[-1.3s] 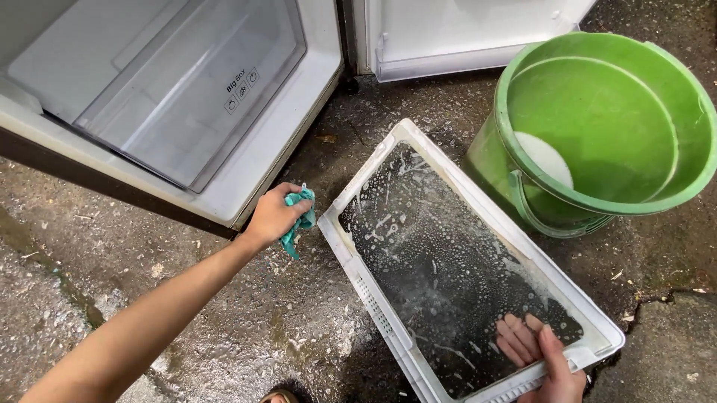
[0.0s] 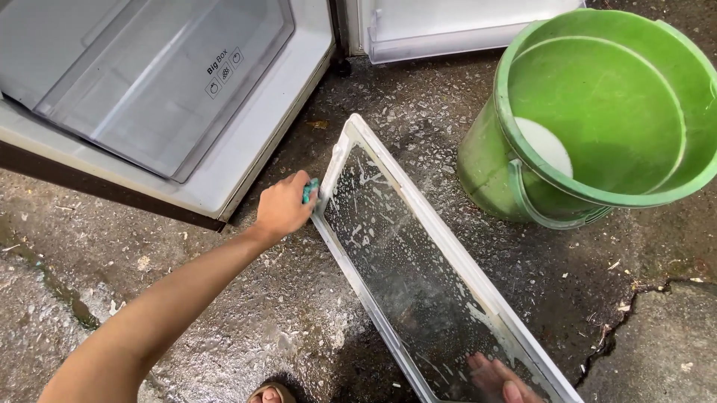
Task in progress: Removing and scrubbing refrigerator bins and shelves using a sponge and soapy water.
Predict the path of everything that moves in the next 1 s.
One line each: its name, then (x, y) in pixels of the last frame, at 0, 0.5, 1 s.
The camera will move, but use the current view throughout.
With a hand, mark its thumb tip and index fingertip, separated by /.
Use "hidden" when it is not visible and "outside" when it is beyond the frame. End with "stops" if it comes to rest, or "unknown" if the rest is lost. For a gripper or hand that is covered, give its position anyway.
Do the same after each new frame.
white-framed glass fridge shelf: (431, 280) (426, 299) (432, 291)
teal cleaning cloth: (309, 190) (364, 137) (409, 208)
left hand: (305, 188)/(305, 192) (387, 125)/(383, 112) (437, 191)/(406, 215)
right hand: (509, 391)/(493, 361) (498, 401)/(482, 374) (509, 387)/(496, 366)

